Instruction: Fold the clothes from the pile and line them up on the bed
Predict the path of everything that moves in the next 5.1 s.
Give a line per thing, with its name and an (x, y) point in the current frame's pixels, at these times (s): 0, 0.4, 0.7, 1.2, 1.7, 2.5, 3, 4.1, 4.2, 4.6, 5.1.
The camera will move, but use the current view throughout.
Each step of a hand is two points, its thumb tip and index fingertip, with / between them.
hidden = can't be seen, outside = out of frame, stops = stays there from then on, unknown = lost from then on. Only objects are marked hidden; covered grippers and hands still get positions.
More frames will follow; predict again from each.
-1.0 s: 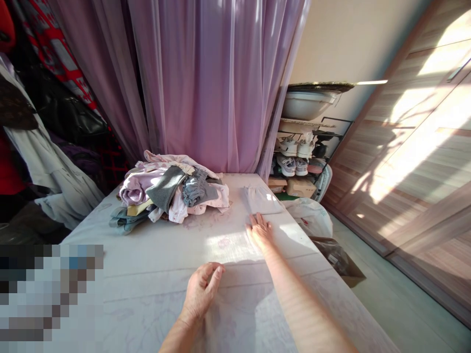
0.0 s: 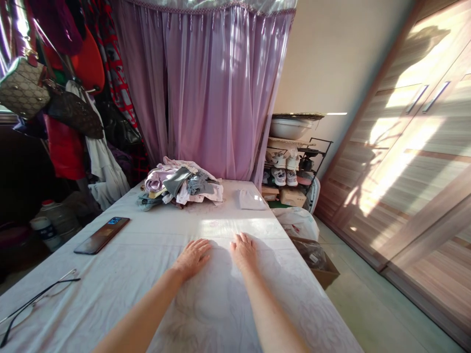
blue ruffled garment: (197, 183) (197, 183) (197, 183) (197, 183) (197, 183) (214, 192) (217, 224) (216, 232) stops
bunch of pink floral and dark grey clothes: (182, 179) (182, 179) (182, 179) (182, 179) (182, 179) (192, 188) (198, 192) (195, 151) (189, 151) (187, 175) (184, 176)
left hand: (206, 256)/(212, 247) (201, 260)/(205, 251) (201, 261)/(202, 247) (197, 241)/(196, 231) (197, 199)/(197, 195) (213, 206)/(215, 207) (213, 225)/(215, 221) (191, 145)/(186, 140) (191, 154)/(184, 148) (188, 182)/(182, 176) (211, 229)/(208, 219)
right hand: (233, 243)/(233, 236) (235, 245)/(234, 239) (225, 237)/(224, 229) (227, 221)/(225, 222) (233, 217)/(231, 219) (236, 217)/(235, 217) (223, 223)/(227, 216) (226, 222)/(223, 220) stops

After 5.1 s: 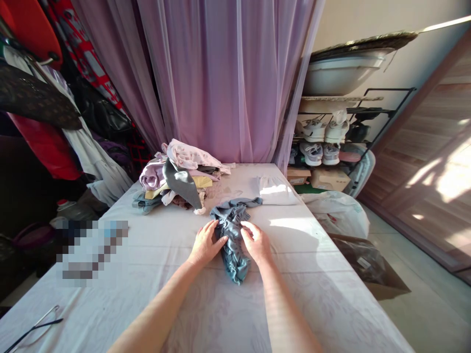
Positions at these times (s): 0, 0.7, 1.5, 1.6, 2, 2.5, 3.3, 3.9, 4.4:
blue ruffled garment: (233, 237) (219, 247) (246, 243) (246, 243) (252, 241) (245, 243) (240, 247) (234, 250) (237, 247)
left hand: (223, 237)/(219, 222) (207, 236)/(203, 242) (212, 240)/(211, 239) (210, 240)/(209, 237) (219, 249)/(221, 239) (209, 247)/(216, 249) (205, 243)/(202, 250) (200, 232)/(201, 231) (217, 221)/(217, 220)
right hand: (243, 229)/(239, 223) (247, 229)/(244, 221) (279, 222)/(282, 220) (282, 222)/(284, 221) (292, 225)/(293, 219) (282, 225)/(280, 222) (279, 228)/(279, 227) (260, 225)/(255, 222) (261, 226)/(255, 223)

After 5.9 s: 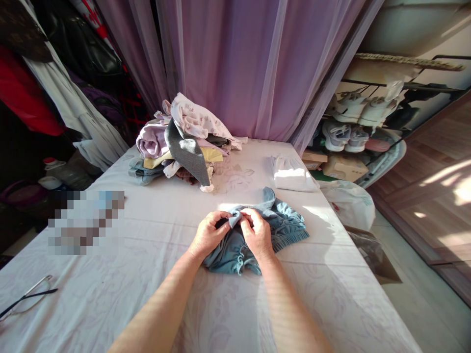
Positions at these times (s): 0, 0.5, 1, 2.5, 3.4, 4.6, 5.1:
left hand: (230, 223)/(231, 218) (226, 215)/(223, 215) (232, 221)/(231, 221) (237, 232)/(244, 223) (232, 213)/(228, 215) (247, 232)/(245, 219) (248, 229)/(246, 227)
right hand: (242, 216)/(239, 214) (241, 218)/(235, 214) (239, 221)/(232, 216) (277, 217)/(271, 223) (240, 225)/(239, 223) (261, 213)/(258, 209) (266, 215)/(264, 211)

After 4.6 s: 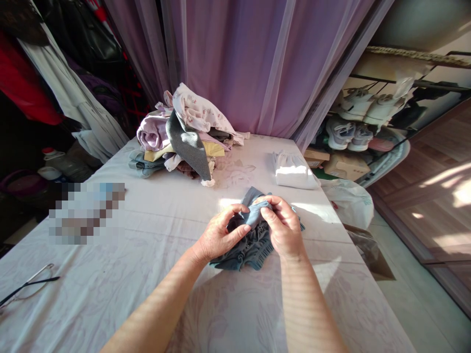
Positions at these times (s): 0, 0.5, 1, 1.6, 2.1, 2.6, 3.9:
blue ruffled garment: (252, 233) (254, 233) (255, 230) (258, 232) (258, 233) (257, 232) (227, 218)
left hand: (247, 226)/(246, 214) (248, 224)/(247, 222) (252, 226)/(251, 235) (255, 234)/(244, 232) (256, 235)/(247, 233) (257, 229)/(250, 233) (207, 192)/(206, 192)
right hand: (263, 208)/(259, 204) (268, 210)/(266, 206) (291, 208)/(286, 204) (294, 209)/(285, 207) (291, 212)/(287, 210) (292, 214)/(289, 210) (284, 212)/(283, 207)

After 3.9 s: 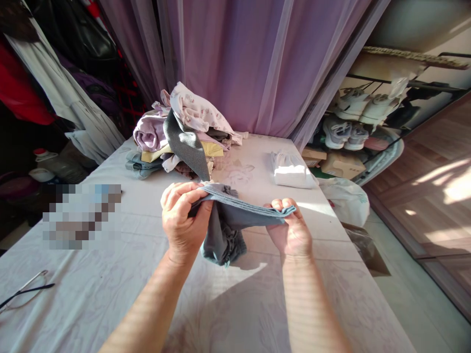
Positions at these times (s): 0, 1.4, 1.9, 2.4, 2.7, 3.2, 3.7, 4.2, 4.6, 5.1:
blue ruffled garment: (228, 220) (219, 223) (219, 224) (218, 225) stops
left hand: (207, 194)/(206, 194) (251, 220)/(251, 220) (248, 218)/(251, 217) (246, 221)/(251, 219) (246, 219)/(250, 221) (242, 221)/(245, 221) (237, 216)/(241, 218) (245, 218)/(242, 217) (248, 218)/(248, 218) (249, 217)/(246, 218)
right hand: (285, 212)/(284, 207) (274, 217)/(272, 211) (272, 219)/(270, 212) (268, 218)/(267, 212) (267, 218)/(265, 211) (265, 219)/(263, 212) (263, 217)/(260, 211) (260, 216)/(256, 213) (256, 216)/(253, 213) (255, 217)/(252, 213)

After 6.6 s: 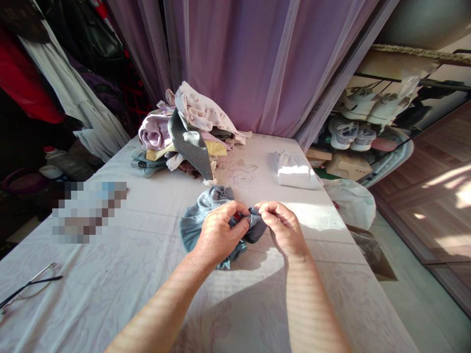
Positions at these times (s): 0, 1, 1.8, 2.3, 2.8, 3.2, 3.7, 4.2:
right hand: (263, 212)/(259, 214) (253, 223)/(253, 215) (256, 217)/(253, 210) (257, 218)/(251, 213) (273, 212)/(269, 208) (276, 214)/(275, 211) (278, 219)/(276, 215) (279, 220)/(277, 216)

